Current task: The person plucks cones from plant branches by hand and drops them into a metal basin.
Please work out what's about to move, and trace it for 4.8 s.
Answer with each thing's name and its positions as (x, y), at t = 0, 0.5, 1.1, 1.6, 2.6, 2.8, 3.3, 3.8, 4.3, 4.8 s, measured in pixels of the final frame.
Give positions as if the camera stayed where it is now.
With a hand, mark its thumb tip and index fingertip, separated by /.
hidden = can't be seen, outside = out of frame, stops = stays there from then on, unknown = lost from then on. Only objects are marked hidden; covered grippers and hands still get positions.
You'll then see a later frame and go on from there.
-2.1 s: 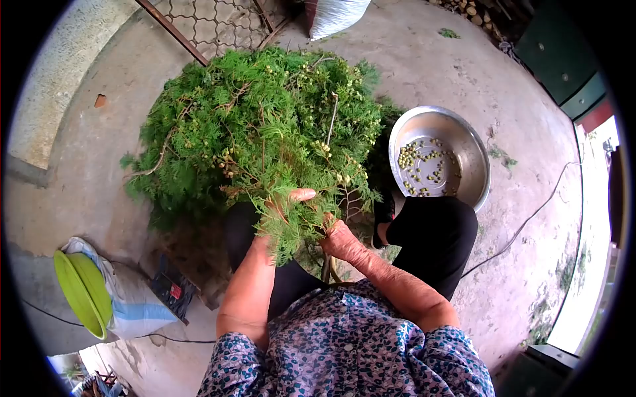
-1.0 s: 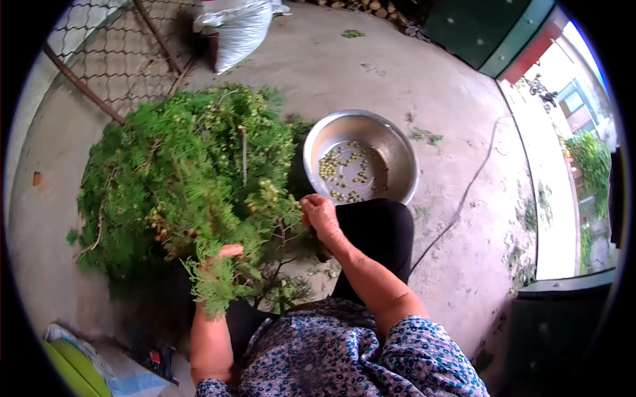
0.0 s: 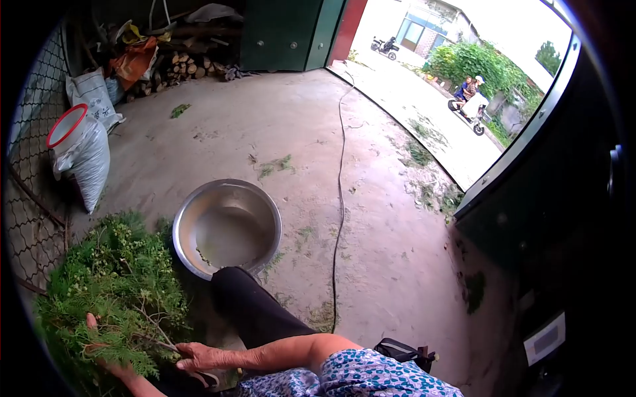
leafy cypress branch with cones and a dry orange tip: (124, 318) (114, 329) (82, 285) (82, 310) (87, 313) stops
left hand: (97, 329)/(87, 312) (100, 307)/(95, 301) (92, 326)/(89, 320) (74, 333)/(77, 333) (79, 318)/(83, 315) (84, 314)/(88, 313) (93, 312)/(92, 311) (85, 310)/(84, 307) (81, 310)/(83, 311) (83, 308)/(81, 301)
right hand: (178, 365)/(177, 353) (165, 350)/(172, 348) (116, 306)/(121, 310) (114, 315)/(119, 316) (87, 284)/(86, 289) (85, 288)/(84, 288) (85, 306)/(80, 304) (85, 308)/(82, 303) (88, 302)/(85, 301) (85, 283)/(84, 283)

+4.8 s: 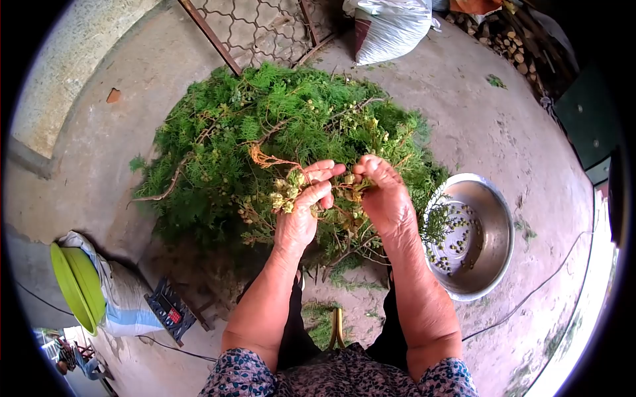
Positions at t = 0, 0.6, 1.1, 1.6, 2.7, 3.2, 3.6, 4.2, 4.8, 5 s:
leafy cypress branch with cones and a dry orange tip: (333, 197) (336, 200) (331, 199) (336, 196) (349, 191) (353, 193) (358, 192) (350, 192) (349, 196) (346, 196)
left hand: (328, 181)/(329, 164) (314, 168)/(340, 165) (313, 169)/(338, 174) (338, 179)/(335, 166) (336, 187)/(332, 159) (341, 188)/(342, 167) (335, 192)/(339, 167) (351, 185)/(349, 156) (345, 186)/(348, 164) (341, 181)/(340, 159)
right hand: (371, 163)/(365, 158) (335, 193)/(329, 184) (358, 174)/(347, 186) (354, 174)/(349, 184) (353, 182)/(351, 184) (359, 174)/(354, 185) (355, 178)/(355, 180) (374, 174)/(363, 173) (345, 192)/(351, 178) (342, 188)/(349, 181)

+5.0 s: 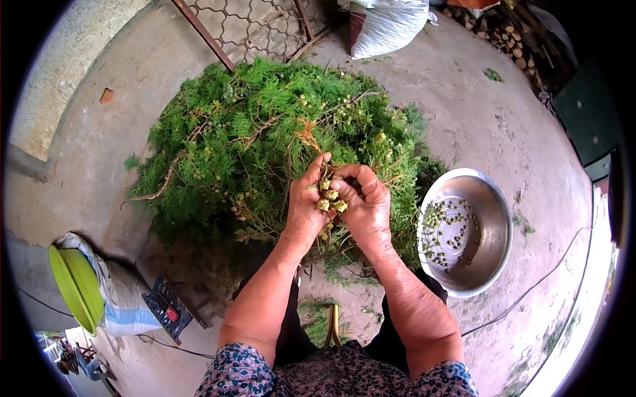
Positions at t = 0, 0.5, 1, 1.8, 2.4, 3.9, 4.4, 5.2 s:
leafy cypress branch with cones and a dry orange tip: (336, 194) (337, 193) (342, 194) (349, 210) (359, 205) (336, 191) (325, 198) (318, 195)
left hand: (331, 178)/(331, 155) (332, 180)/(326, 154) (343, 184)/(341, 158) (329, 171)/(330, 163) (356, 179)/(343, 165) (331, 175)/(336, 184) (304, 159)/(309, 168) (322, 177)/(323, 179)
right hand: (331, 185)/(338, 178) (341, 179)/(336, 184) (350, 178)/(343, 190) (470, 158)/(446, 158) (493, 189)/(482, 186) (318, 210)/(333, 201) (380, 170)/(373, 176) (327, 194)/(324, 205)

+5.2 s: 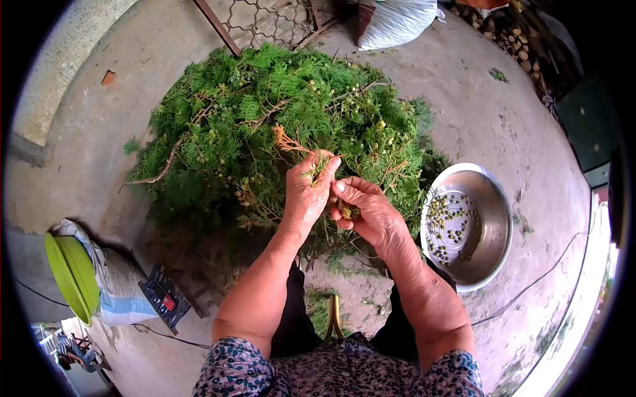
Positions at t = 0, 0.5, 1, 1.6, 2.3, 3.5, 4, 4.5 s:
leafy cypress branch with cones and a dry orange tip: (333, 179) (341, 183) (346, 186) (348, 191) (333, 194) (335, 227) (348, 233) (347, 234)
left hand: (338, 160)/(338, 162) (346, 162)/(344, 168) (356, 169)/(354, 174) (361, 174)/(360, 174) (288, 148)/(308, 156) (335, 215)/(337, 209) (351, 240)/(352, 236) (347, 234)/(350, 231)
right hand: (343, 177)/(338, 188) (333, 204)/(330, 206) (335, 211)/(334, 209) (342, 213)/(339, 223) (471, 195)/(468, 191) (347, 227)/(370, 193) (361, 199)/(357, 199) (378, 191)/(350, 208)

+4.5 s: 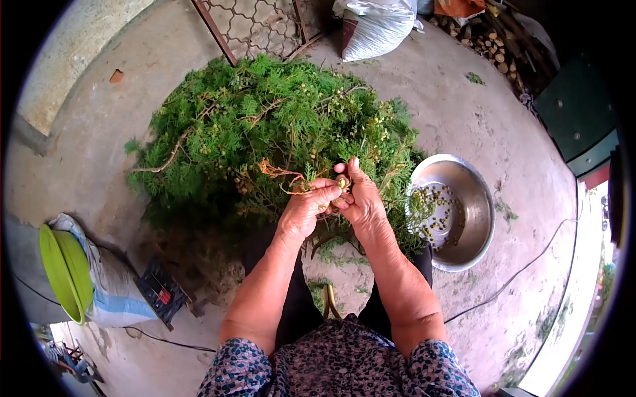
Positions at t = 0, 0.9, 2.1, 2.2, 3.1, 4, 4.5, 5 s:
leafy cypress branch with cones and a dry orange tip: (338, 191) (342, 190) (334, 210) (332, 210) (326, 214) (330, 200) (322, 203) (325, 204)
left hand: (338, 187)/(340, 187) (342, 187)/(343, 189) (289, 189)/(293, 193) (290, 190)/(294, 193) (293, 193)/(300, 196) (332, 222)/(337, 213) (316, 216)/(313, 211) (323, 219)/(321, 217)
right hand: (360, 155)/(339, 170) (359, 164)/(353, 180) (453, 218)/(462, 227) (480, 218)/(468, 217) (328, 219)/(324, 217) (323, 218)/(318, 213) (314, 224)/(310, 224) (338, 212)/(334, 206)

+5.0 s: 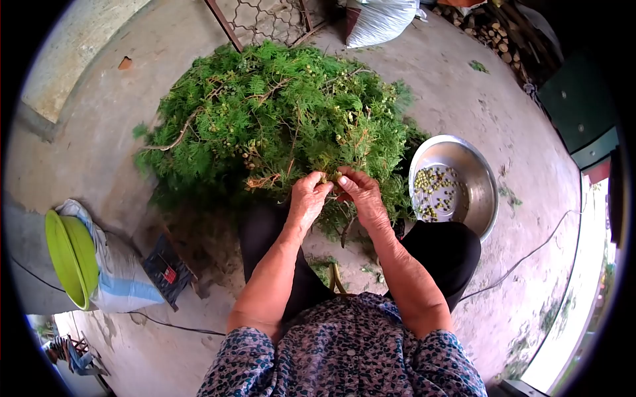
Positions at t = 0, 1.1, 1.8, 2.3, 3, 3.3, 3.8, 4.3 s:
left hand: (329, 185)/(327, 184) (336, 188)/(339, 188) (335, 186)/(334, 188) (342, 191)/(340, 194) (335, 183)/(335, 188) (338, 184)/(337, 189) (318, 175)/(321, 177) (319, 170)/(324, 171)
right hand: (342, 177)/(339, 172) (347, 188)/(338, 178) (348, 181)/(347, 179) (341, 181)/(340, 187) (349, 180)/(343, 186) (338, 186)/(339, 187) (433, 182)/(426, 180) (425, 188)/(414, 186)

